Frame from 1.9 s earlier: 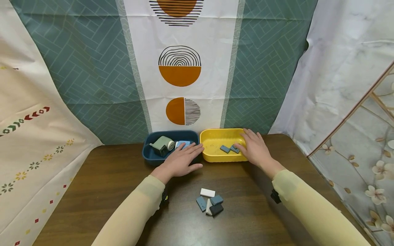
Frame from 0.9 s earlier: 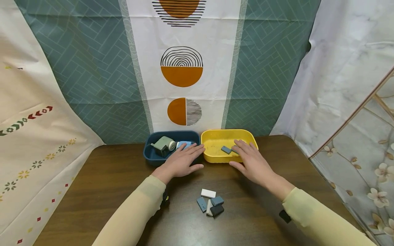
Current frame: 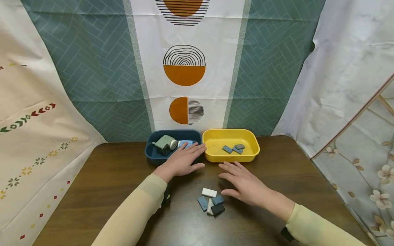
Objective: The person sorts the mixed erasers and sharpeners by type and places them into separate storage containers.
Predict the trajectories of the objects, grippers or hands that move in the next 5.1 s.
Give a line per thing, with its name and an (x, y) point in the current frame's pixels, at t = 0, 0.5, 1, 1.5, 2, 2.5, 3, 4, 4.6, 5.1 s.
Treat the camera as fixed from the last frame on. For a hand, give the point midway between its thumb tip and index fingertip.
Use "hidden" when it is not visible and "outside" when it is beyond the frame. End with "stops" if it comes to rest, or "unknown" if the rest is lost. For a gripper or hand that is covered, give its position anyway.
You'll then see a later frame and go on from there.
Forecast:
blue-gray eraser: (218, 200) (218, 200) (218, 200) (218, 200) (218, 201) (217, 201) (217, 201) (217, 193) (223, 177) (227, 164)
right hand: (219, 185) (217, 199) (218, 203) unknown

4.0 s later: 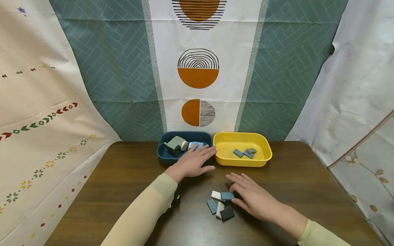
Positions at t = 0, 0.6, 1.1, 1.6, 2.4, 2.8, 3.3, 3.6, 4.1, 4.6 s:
blue-gray eraser: (227, 196) (233, 180) (238, 167) (238, 158) (236, 150) (235, 148) (233, 147) (232, 147) (231, 147) (231, 155)
right hand: (230, 199) (236, 184) (241, 171) (242, 162) (239, 153) (238, 152) (235, 150) stops

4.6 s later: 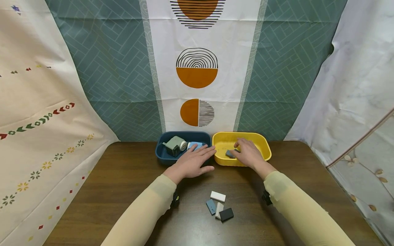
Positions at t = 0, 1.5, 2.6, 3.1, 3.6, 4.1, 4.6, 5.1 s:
right hand: (232, 150) (231, 150) (233, 163) (230, 171) (226, 180) (220, 191) (217, 194) (217, 195)

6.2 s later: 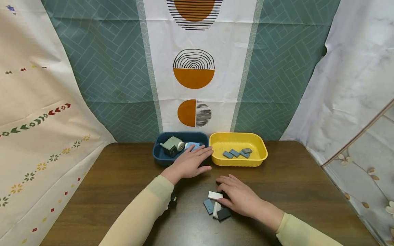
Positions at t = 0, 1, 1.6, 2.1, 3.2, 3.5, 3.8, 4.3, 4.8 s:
white eraser: (215, 196) (217, 195) (223, 182) (230, 169) (238, 148) (238, 144) (238, 142) (238, 141) (240, 150)
right hand: (216, 198) (218, 198) (225, 185) (233, 173) (241, 150) (241, 147) (241, 145) (240, 144) (240, 141)

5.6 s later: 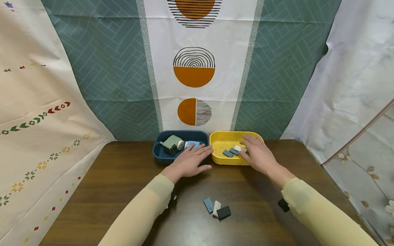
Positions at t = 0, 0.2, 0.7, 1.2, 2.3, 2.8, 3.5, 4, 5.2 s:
right hand: (239, 148) (238, 151) (236, 159) (232, 168) (227, 185) (225, 195) (225, 207) (224, 212) (224, 214)

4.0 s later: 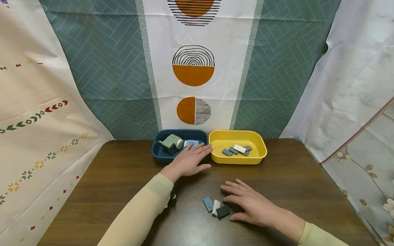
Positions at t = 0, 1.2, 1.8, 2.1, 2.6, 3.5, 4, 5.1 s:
black eraser: (223, 211) (224, 211) (224, 207) (225, 203) (230, 185) (242, 165) (245, 154) (245, 143)
right hand: (224, 211) (224, 213) (225, 210) (227, 205) (232, 190) (245, 169) (248, 159) (248, 147)

